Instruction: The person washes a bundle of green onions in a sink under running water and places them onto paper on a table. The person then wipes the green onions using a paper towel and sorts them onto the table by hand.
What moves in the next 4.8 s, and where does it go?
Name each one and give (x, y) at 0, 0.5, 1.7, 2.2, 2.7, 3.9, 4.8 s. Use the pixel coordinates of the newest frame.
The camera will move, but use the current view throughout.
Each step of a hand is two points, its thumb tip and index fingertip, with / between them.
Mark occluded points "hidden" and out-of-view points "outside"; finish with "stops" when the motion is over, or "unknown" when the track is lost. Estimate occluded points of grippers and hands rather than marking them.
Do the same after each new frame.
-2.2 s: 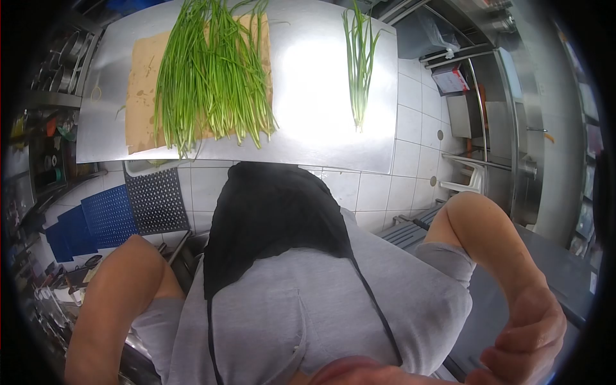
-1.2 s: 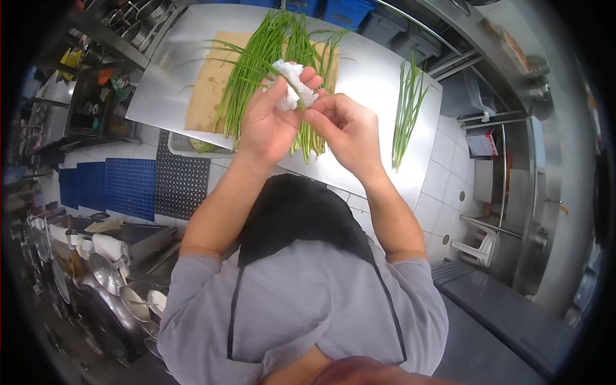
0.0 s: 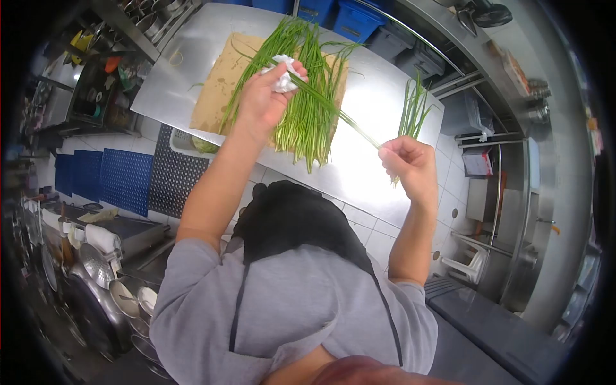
crumpled white paper towel: (283, 74) (204, 61) (304, 82) (234, 56) (233, 86) (227, 112) (278, 113)
green onion stalk: (322, 101) (370, 121) (333, 106) (388, 127) (439, 114) hidden hidden
left hand: (282, 63)/(292, 62) (204, 53)/(207, 50) (312, 77)/(316, 73) (232, 45)/(238, 39) (227, 81)/(236, 74) (221, 114)/(229, 105) (267, 109)/(278, 100)
right hand: (382, 151)/(384, 153) (422, 165)/(423, 166) (378, 155)/(375, 157) (442, 167)/(439, 166) (429, 150)/(427, 151) (308, 145)/(312, 147) (388, 133)/(380, 134)

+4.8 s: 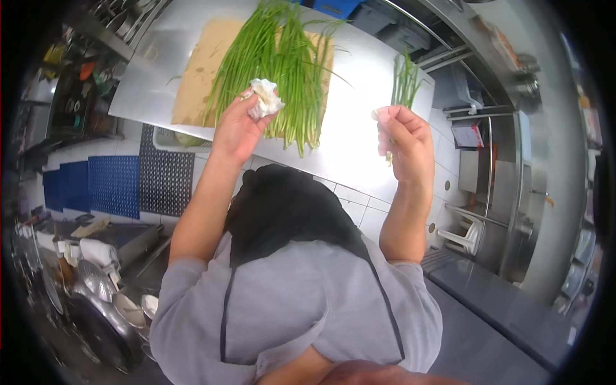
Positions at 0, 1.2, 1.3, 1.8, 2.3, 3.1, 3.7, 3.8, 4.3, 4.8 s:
crumpled white paper towel: (265, 98) (197, 58) (202, 60) (317, 97) (320, 100) (206, 52) (201, 69) (207, 74) (221, 82) (225, 95)
slender green onion stalk: (337, 77) (378, 94) (391, 83) (305, 65) (281, 84) (389, 110) (428, 92) (412, 102) (405, 111) hidden
left hand: (253, 95)/(263, 85) (192, 55)/(195, 49) (198, 56)/(203, 50) (306, 91)/(315, 83) (320, 98)/(324, 90) (197, 49)/(204, 40) (190, 68)/(202, 56) (196, 73)/(208, 62) (209, 79)/(223, 67) (212, 92)/(222, 80)
right hand: (387, 113)/(378, 115) (419, 149)/(418, 149) (415, 138)/(411, 138) (366, 111)/(358, 113) (343, 128)/(344, 126) (425, 142)/(423, 145) (426, 126)/(424, 129) (413, 137)/(412, 138) (401, 149)/(405, 148) (323, 130)/(328, 129)

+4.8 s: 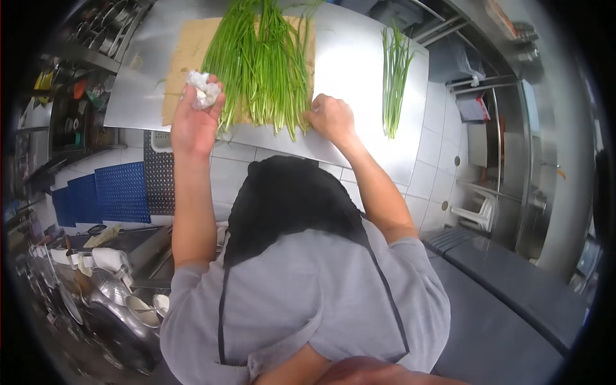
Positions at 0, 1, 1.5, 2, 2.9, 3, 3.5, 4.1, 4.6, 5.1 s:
crumpled white paper towel: (203, 90) (288, 101) (217, 100) (194, 103) (150, 144) (148, 146) (151, 134) (162, 126) (240, 110) (262, 110)
thin wilted green onion leaf: hidden (269, 62) (338, 52) (323, 62) (198, 66) (198, 67) (196, 61) stops
thick leafy green onion stalk: hidden hidden hidden hidden hidden hidden hidden (201, 64) (222, 78) (254, 79)
left hand: (189, 89)/(199, 76) (285, 98)/(299, 89) (207, 94)/(219, 87) (182, 99)/(193, 89) (139, 144)/(146, 133) (137, 147)/(144, 136) (141, 134)/(147, 125) (150, 122)/(160, 113) (244, 89)/(249, 91) (268, 92)/(266, 97)
right hand: (312, 111)/(318, 110) (301, 102)/(305, 103) (341, 90)/(342, 90) (327, 92)/(328, 91) (192, 87)/(192, 85) (193, 93)/(193, 90) (189, 107)/(192, 96) (200, 103)/(210, 99) (253, 105)/(259, 105) (294, 99)/(295, 99)

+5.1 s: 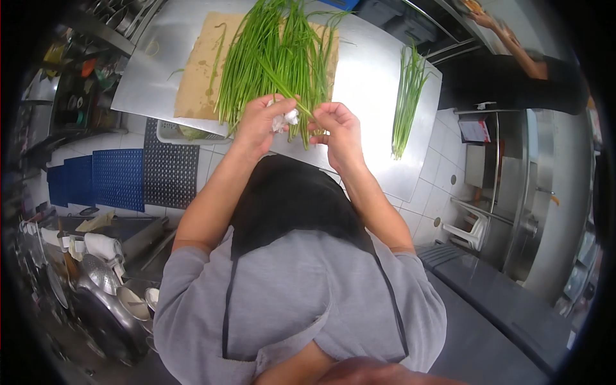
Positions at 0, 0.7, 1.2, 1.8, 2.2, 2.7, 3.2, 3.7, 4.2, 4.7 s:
crumpled white paper towel: (284, 116) (193, 110) (223, 106) (234, 87) (241, 93) (270, 93) (264, 72) (206, 42) (183, 60) (266, 78)
thick leafy green onion stalk: (279, 85) (188, 82) (208, 69) (244, 81) (286, 49) (264, 58) (266, 75) (293, 80) (422, 44) (259, 31)
left hand: (292, 99)/(289, 105) (196, 92)/(194, 92) (230, 90)/(229, 92) (232, 69)/(235, 70) (223, 79)/(238, 76) (272, 102)/(277, 92) (265, 69)/(269, 63) (205, 40)/(209, 34) (177, 60)/(181, 52) (258, 78)/(270, 66)
right hand: (317, 111)/(317, 110) (262, 69)/(265, 68) (246, 104)/(248, 103) (305, 110)/(305, 108) (294, 84)/(294, 83) (279, 108)/(282, 111) (311, 125)/(317, 128) (402, 149)/(406, 150) (458, 111)/(450, 109) (281, 79)/(281, 79)

